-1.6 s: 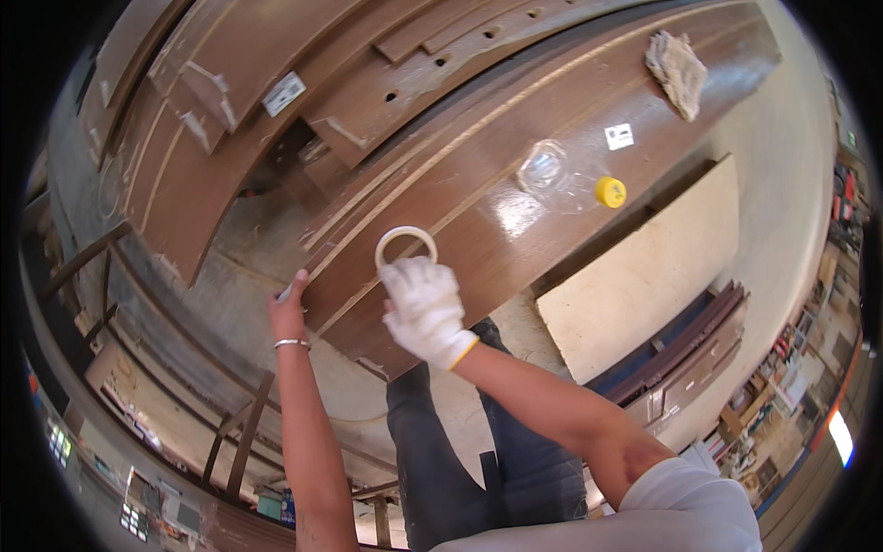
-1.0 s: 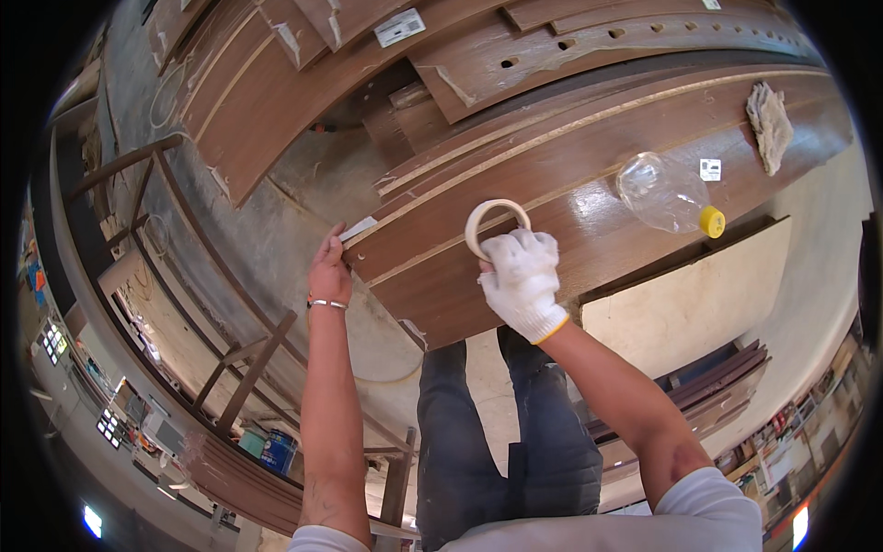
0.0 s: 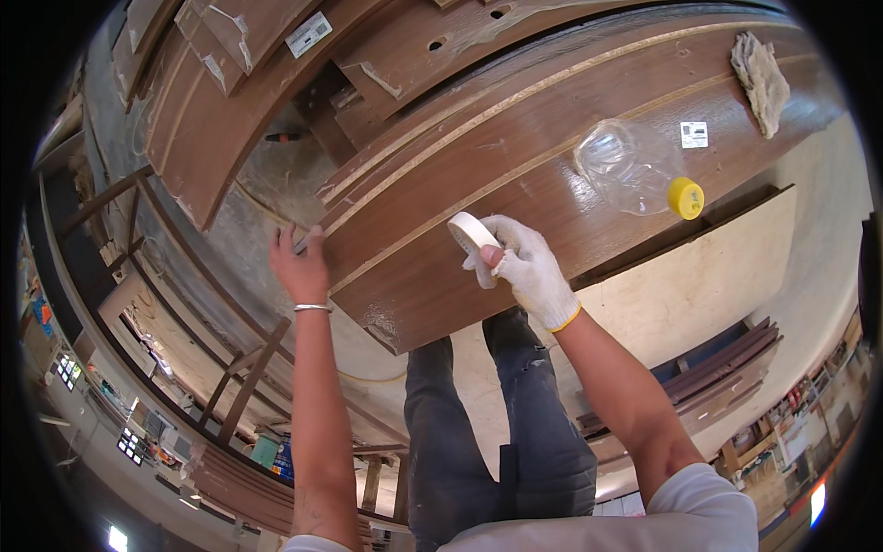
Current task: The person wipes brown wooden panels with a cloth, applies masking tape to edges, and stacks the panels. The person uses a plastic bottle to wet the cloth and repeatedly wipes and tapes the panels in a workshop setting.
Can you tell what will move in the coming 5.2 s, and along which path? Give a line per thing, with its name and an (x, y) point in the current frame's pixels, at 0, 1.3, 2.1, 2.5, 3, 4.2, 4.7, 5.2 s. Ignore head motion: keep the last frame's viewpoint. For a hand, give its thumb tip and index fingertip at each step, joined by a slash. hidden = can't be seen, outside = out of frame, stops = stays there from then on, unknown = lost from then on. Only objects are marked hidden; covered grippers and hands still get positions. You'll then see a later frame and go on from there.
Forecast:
roll of masking tape: (476, 241) (522, 294) (506, 279) (503, 298) (498, 292) (426, 312) (395, 303) (395, 289)
left hand: (315, 226)/(296, 220) (508, 330)/(488, 291) (477, 326)/(473, 319) (489, 349)/(482, 346) (489, 336)/(471, 318) (437, 333)/(422, 335) (404, 313)/(388, 313) (408, 290)/(388, 290)
right hand: (482, 248)/(470, 234) (537, 348)/(525, 315) (514, 331)/(497, 307) (514, 339)/(498, 312) (504, 334)/(487, 305) (445, 335)/(443, 324) (417, 313)/(414, 314) (415, 293)/(413, 299)

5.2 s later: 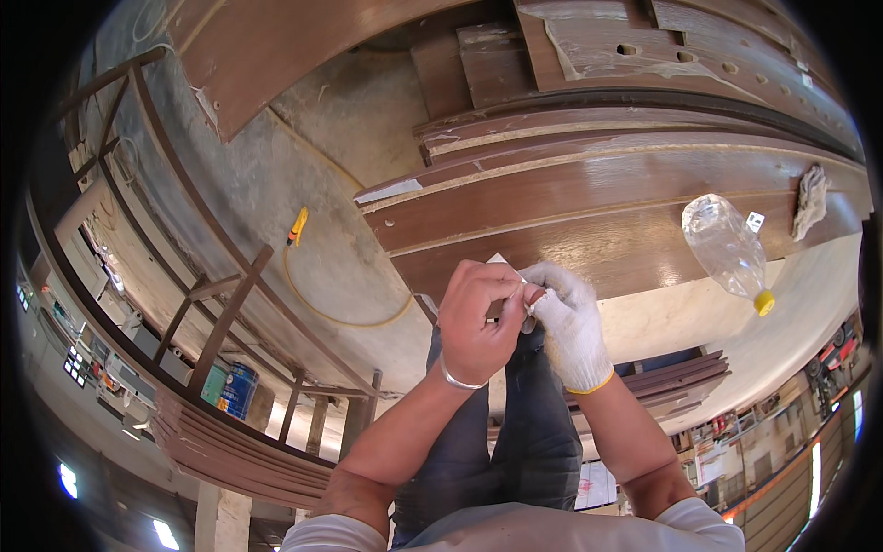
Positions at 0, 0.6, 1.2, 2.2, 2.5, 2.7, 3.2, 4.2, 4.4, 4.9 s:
roll of masking tape: (508, 280) (537, 264) (555, 278) (537, 270) (539, 271) (538, 271) (541, 271) (560, 267) stops
left hand: (524, 286)/(517, 287) (527, 290)/(524, 284) (439, 151)/(434, 144) (442, 142)/(438, 141) (437, 142)/(428, 142) (435, 137)/(423, 144) (432, 136)/(419, 143) (436, 130)/(428, 131) (443, 142)/(425, 145) (428, 136)/(422, 139)
right hand: (527, 289)/(517, 292) (531, 290)/(534, 283) (574, 268)/(561, 277) (550, 265)/(539, 273) (551, 267)/(542, 274) (552, 268)/(541, 274) (556, 269)/(544, 275) (583, 248)/(568, 252) stops

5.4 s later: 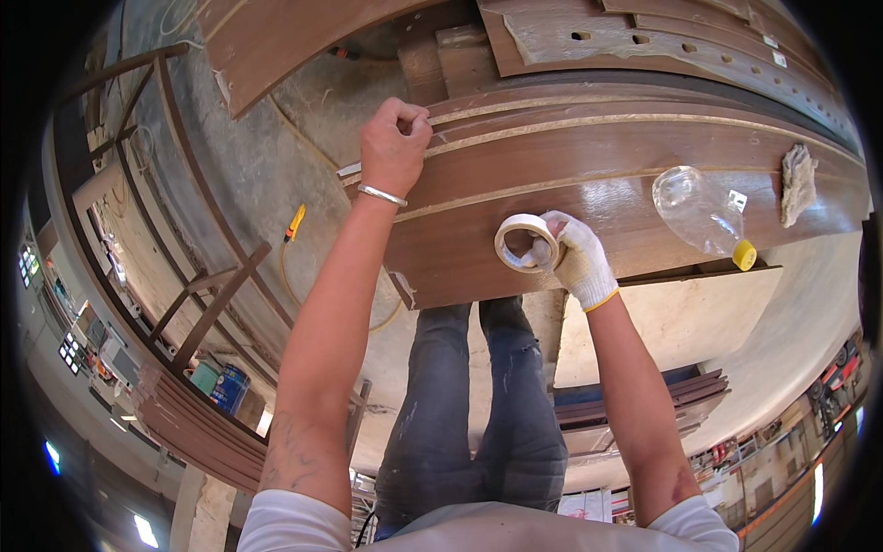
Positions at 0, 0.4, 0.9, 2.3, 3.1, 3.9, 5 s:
roll of masking tape: (526, 244) (525, 245) (525, 246) (526, 246) (575, 309) (670, 252) (724, 201)
left hand: (422, 117)/(417, 114) (424, 121)/(416, 117) (452, 125)/(450, 126) (421, 109)/(421, 115) (375, 113)/(371, 107) (499, 288)/(482, 256) (622, 213)/(613, 165)
right hand: (556, 220)/(538, 225) (556, 223)/(536, 228) (554, 224)/(535, 228) (552, 226)/(534, 228) (596, 300)/(581, 295) (655, 278)/(661, 262) (708, 226)/(717, 213)

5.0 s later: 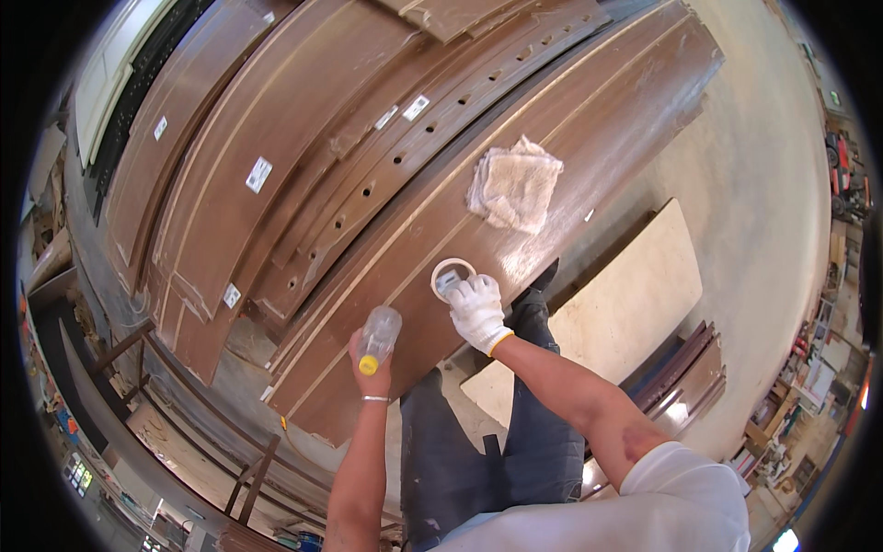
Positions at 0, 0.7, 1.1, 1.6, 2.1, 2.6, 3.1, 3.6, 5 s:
roll of masking tape: (454, 280) (431, 323) (391, 411) (390, 396) (492, 280) (605, 161) (642, 30) outside (649, 100)
clear plastic bottle with yellow cap: (378, 337) (374, 342) (367, 350) (372, 345) (507, 184) (625, 91) outside outside outside
off-white wiping cloth: (515, 185) (586, 135) (584, 113) (602, 48) (621, 151) (665, 114) (682, 67) (703, 49) outside
left hand: (391, 347)/(360, 330) (421, 325)/(417, 328) (379, 380)/(363, 383) (373, 363)/(348, 367) (478, 233)/(437, 241) (590, 123)/(562, 133) (613, 7)/outside outside (642, 95)/(608, 76)
right hand: (452, 309)/(448, 298) (582, 167)/(577, 149) (575, 148)/(570, 134) (601, 59)/(596, 47) (627, 183)/(613, 178) (661, 138)/(653, 125) (677, 89)/(674, 79) (697, 69)/(696, 58) outside

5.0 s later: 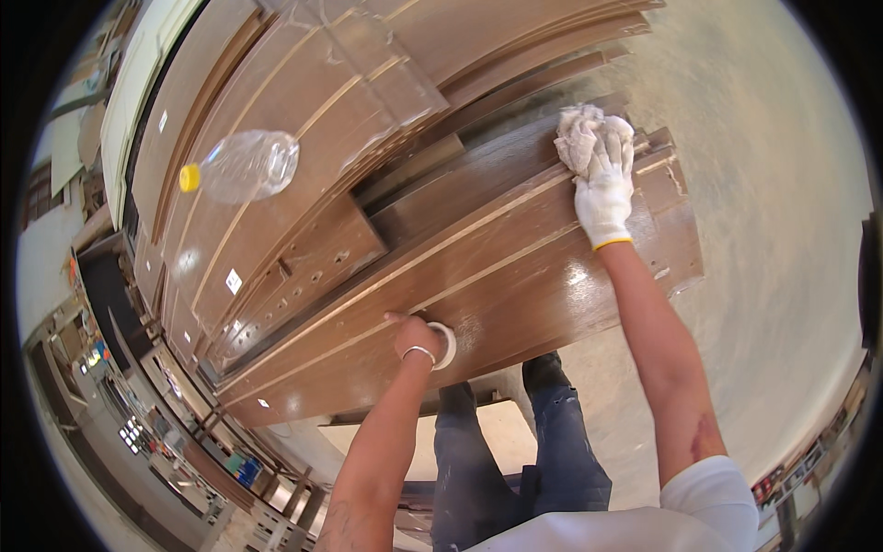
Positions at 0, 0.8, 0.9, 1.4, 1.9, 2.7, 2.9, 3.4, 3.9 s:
roll of masking tape: (435, 345) (447, 344) (436, 347) (400, 339) (421, 343) stops
off-white wiping cloth: (593, 142) (510, 274) (480, 299) (579, 234) (559, 317) (532, 384) (538, 385) (540, 384) (596, 282)
scrap of clear plastic film: hidden hidden hidden (657, 281) (657, 281) (591, 238) (526, 315) (698, 314) (693, 230)
left hand: (443, 330)/(379, 315) (454, 326)/(393, 306) (442, 329)/(387, 304) (398, 337)/(379, 302) (554, 281)/(557, 255) (595, 281)/(609, 275) (526, 349)/(538, 339) (690, 402)/(721, 388) (498, 376)/(515, 359)
right hand: (590, 155)/(591, 121) (521, 302)/(512, 281) (505, 330)/(487, 318) (571, 262)/(569, 240) (553, 349)/(552, 332) (531, 411)/(526, 403) (533, 414)/(528, 407) (545, 402)/(543, 392) (598, 312)/(592, 294)

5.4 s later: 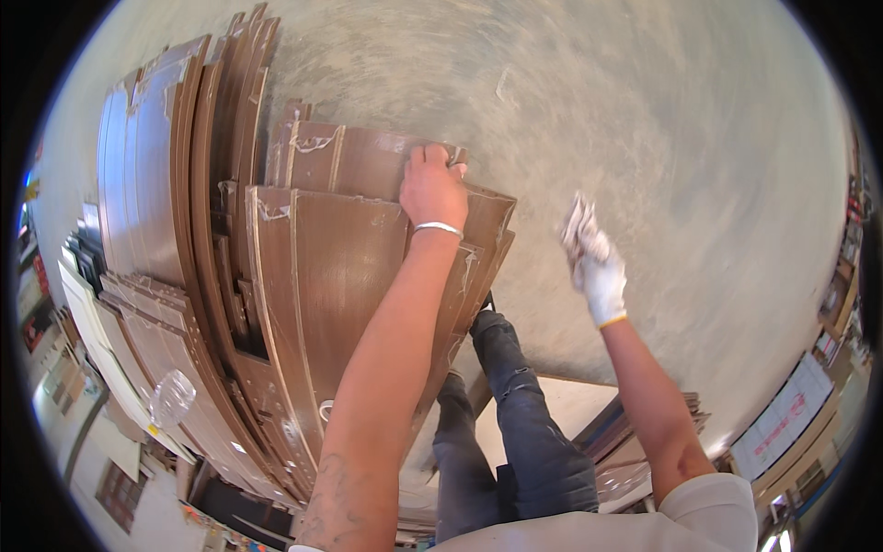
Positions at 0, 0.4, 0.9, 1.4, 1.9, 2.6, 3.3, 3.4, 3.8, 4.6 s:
roll of masking tape: (333, 411) (333, 411) (333, 411) (333, 411) (333, 411) (334, 414) (365, 431) (363, 439) (337, 490) outside
off-white wiping cloth: (581, 236) (521, 322) (526, 330) (501, 369) (492, 339) (365, 360) (312, 348) stops
scrap of clear plastic film: (457, 159) (436, 154) (445, 319) (559, 224) (635, 212) (561, 160) (561, 160) hidden hidden hidden
left hand: (462, 168)/(447, 163) (443, 163)/(440, 158) (453, 338)/(453, 330) (564, 245)/(570, 201) (583, 297)/(598, 252) (356, 411)/(331, 407) (372, 422)/(371, 415) (377, 433)/(377, 427) (351, 489)/(347, 478) outside
right hand: (584, 244)/(586, 238) (524, 340)/(524, 327) (527, 348)/(526, 340) (496, 367)/(489, 355) (510, 348)/(499, 338) (412, 366)/(391, 346) (383, 454)/(351, 409) (381, 470)/(340, 424) (353, 494)/(339, 447) outside

